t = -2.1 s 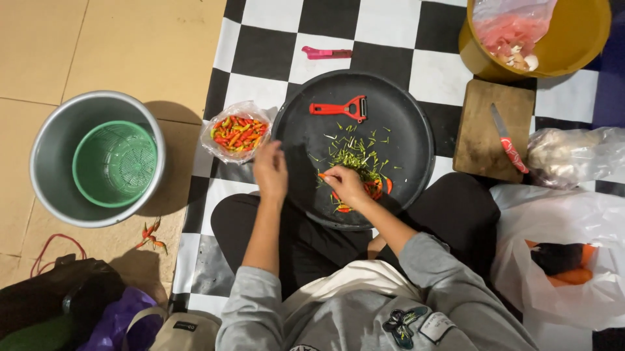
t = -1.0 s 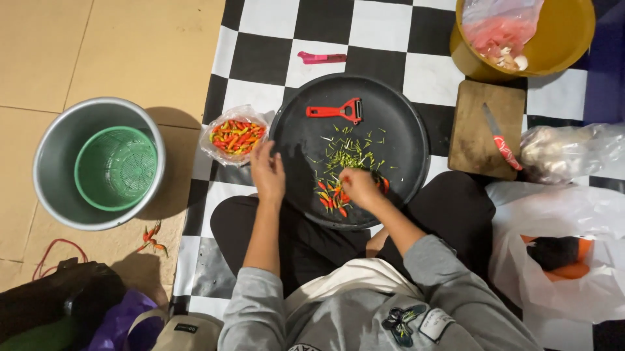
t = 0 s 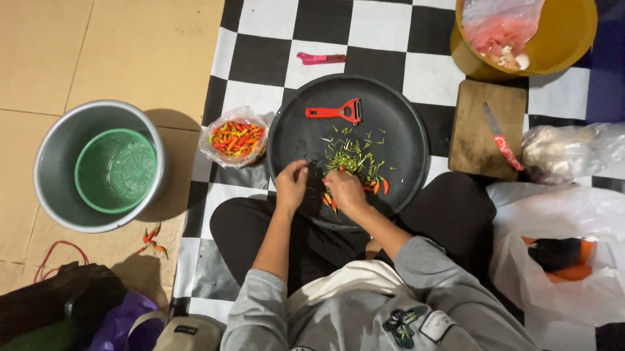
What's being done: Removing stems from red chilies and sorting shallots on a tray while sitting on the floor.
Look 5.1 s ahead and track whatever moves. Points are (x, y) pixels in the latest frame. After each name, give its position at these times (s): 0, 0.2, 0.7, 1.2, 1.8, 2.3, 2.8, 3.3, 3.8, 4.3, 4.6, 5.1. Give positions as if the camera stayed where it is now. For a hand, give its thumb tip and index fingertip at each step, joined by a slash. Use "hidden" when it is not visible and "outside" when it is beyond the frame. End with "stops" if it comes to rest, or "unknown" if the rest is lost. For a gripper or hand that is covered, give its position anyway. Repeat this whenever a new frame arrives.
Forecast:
handful of red chilies: (331, 199) (331, 199) (331, 199) (331, 199) (331, 199) (331, 199) (331, 199) (331, 199) (331, 199) (349, 181) (383, 186) (389, 186)
small red chili: hidden hidden hidden (346, 171) (328, 173) (300, 158) hidden hidden hidden hidden hidden hidden
small red chili: hidden hidden hidden hidden hidden hidden (342, 170) (337, 158) hidden hidden hidden hidden
left hand: (305, 171)/(305, 164) (324, 177)/(324, 169) (308, 169)/(311, 164) (264, 154)/(261, 146) (324, 175)/(322, 169) (300, 162)/(298, 158) (270, 153)/(266, 138) (331, 160)/(336, 160) (272, 139)/(275, 132) (284, 156)/(270, 132) (296, 156)/(288, 139) (307, 164)/(300, 147)
right hand: (325, 184)/(328, 183) (331, 179)/(326, 175) (333, 173)/(331, 172) (348, 178)/(352, 174) (334, 177)/(333, 169) (345, 163)/(347, 162) (344, 173)/(350, 171) (340, 163)/(339, 162) (363, 181)/(365, 183) (348, 172)/(345, 167) (377, 151)/(380, 158) (382, 154)/(376, 151)

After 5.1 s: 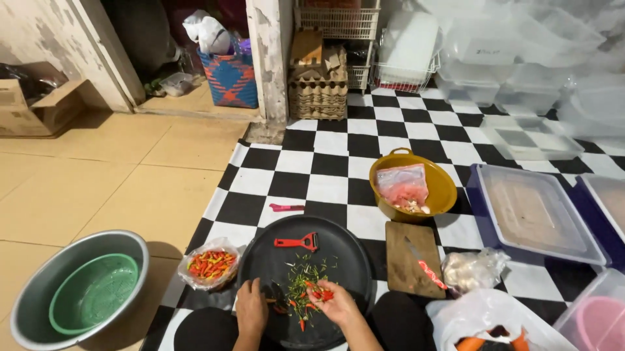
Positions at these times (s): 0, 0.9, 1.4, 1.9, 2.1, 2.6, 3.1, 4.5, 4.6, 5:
handful of red chilies: (320, 293) (295, 297) (299, 306) (294, 313) (294, 308) (289, 294) (295, 280) stops
left hand: (262, 296)/(258, 279) (278, 307)/(279, 296) (289, 312)/(288, 308) (289, 311)/(288, 305) (290, 311)/(287, 304) (284, 295)/(284, 290) (215, 276)/(208, 264) (269, 291)/(273, 290) (236, 273)/(240, 272) (276, 291)/(276, 282)
right hand: (325, 284)/(321, 283) (326, 279)/(293, 288) (303, 295)/(296, 300) (292, 306)/(291, 308) (290, 303)/(292, 304) (294, 292)/(294, 294) (307, 282)/(300, 285) (300, 285)/(300, 291) (300, 287)/(300, 291) (317, 274)/(293, 285)

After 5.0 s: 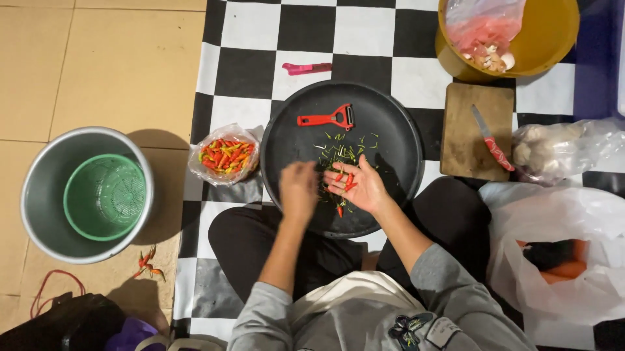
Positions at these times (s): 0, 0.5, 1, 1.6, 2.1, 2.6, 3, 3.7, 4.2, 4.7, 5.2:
handful of red chilies: (346, 180) (346, 192) (350, 193) (343, 182) (348, 190) (350, 190) hidden hidden hidden hidden hidden
left hand: (316, 175)/(316, 165) (336, 185)/(332, 181) (338, 185)/(335, 183) (291, 171)/(289, 160) (335, 186)/(338, 179) (320, 176)/(322, 170) (278, 170)/(274, 155) (329, 180)/(330, 180) (233, 146)/(230, 142) (328, 186)/(329, 176) (325, 180)/(327, 173)
right hand: (365, 152)/(334, 163) (339, 175)/(339, 172) (344, 175)/(345, 178) (365, 154)/(335, 165) (359, 159)/(336, 168) (346, 172)/(342, 172) (340, 189)/(342, 163) (335, 185)/(333, 182) (336, 191)/(337, 186) (332, 184)/(330, 177) (333, 181)/(334, 181)

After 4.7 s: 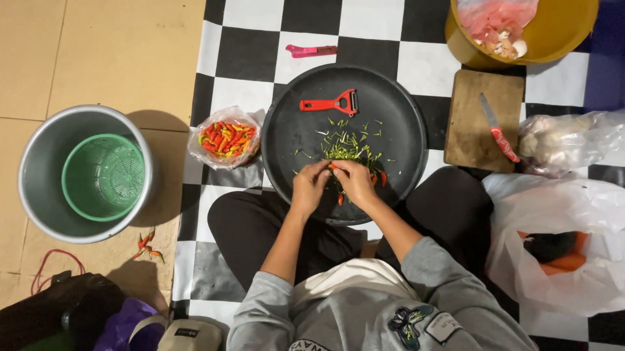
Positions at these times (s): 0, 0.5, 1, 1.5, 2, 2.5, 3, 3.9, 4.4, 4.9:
yellow-orange chili: (305, 175) (305, 175) (305, 175) (312, 173) (319, 170) (325, 167) (318, 161) hidden hidden hidden
left hand: (328, 174)/(330, 163) (326, 167)/(328, 161) (229, 141)/(221, 131) (307, 184)/(304, 167) (321, 172)/(322, 165) (325, 170)/(324, 161) (320, 163)/(320, 158) (251, 153)/(235, 140) (317, 179)/(321, 174) (319, 175)/(318, 166)
right hand: (333, 172)/(331, 165) (334, 169)/(334, 169) (321, 187)/(321, 178) (330, 170)/(331, 163) (335, 163)/(335, 160) (335, 162)/(332, 164) (330, 171)/(329, 169) (350, 176)/(355, 177) (344, 191)/(347, 191) (334, 176)/(340, 170)

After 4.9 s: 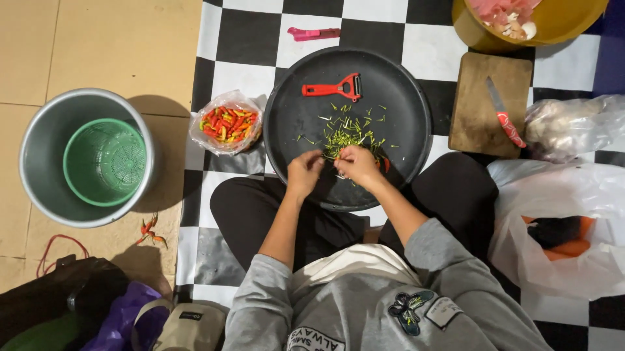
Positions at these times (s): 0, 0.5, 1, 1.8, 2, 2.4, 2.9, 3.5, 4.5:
small red chili: hidden hidden hidden (334, 159) (340, 158) (315, 147) hidden hidden hidden
small red chili: hidden hidden hidden hidden hidden hidden (338, 155) (287, 137) hidden
left hand: (321, 163)/(320, 153) (333, 166)/(333, 157) (236, 133)/(217, 122) (335, 164)/(336, 159) (338, 165)/(341, 160) (316, 151)/(315, 144) (327, 148)/(325, 153) (277, 132)/(285, 141) (340, 164)/(340, 160)
right hand: (337, 163)/(342, 158) (336, 156)/(338, 156) (350, 160)/(349, 153) (337, 161)/(339, 154) (343, 155)/(343, 155) (365, 155)/(368, 148) (348, 163)/(350, 160) (362, 154)/(366, 144) (342, 159)/(343, 157)

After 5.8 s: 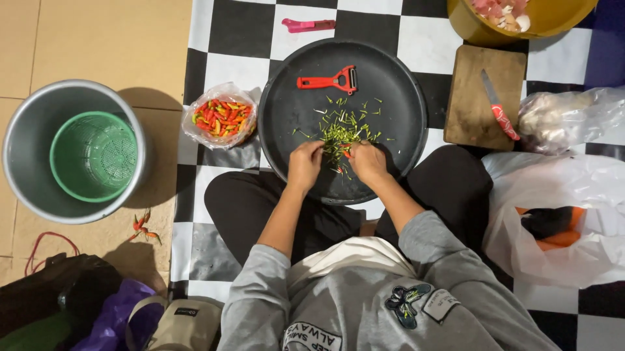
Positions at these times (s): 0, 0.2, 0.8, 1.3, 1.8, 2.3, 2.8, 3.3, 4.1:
small red chili: (347, 154) (337, 152) (297, 131) hidden hidden hidden hidden hidden hidden
small red chili: hidden hidden hidden hidden hidden hidden (376, 168) (373, 167) (329, 136)
left hand: (321, 150)/(324, 143) (336, 156)/(332, 144) (290, 132)/(291, 127) (262, 124)/(252, 110) (298, 141)/(299, 134) (332, 176)/(335, 171) (210, 174)/(210, 170) (167, 214)/(159, 222) (331, 141)/(331, 135)
right hand: (350, 160)/(355, 157) (341, 161)/(345, 155) (346, 146)/(349, 145) (345, 173)/(349, 172) (345, 174)/(346, 172) (342, 175)/(347, 172) (375, 160)/(384, 145) (377, 161)/(382, 155) (366, 128)/(367, 130)

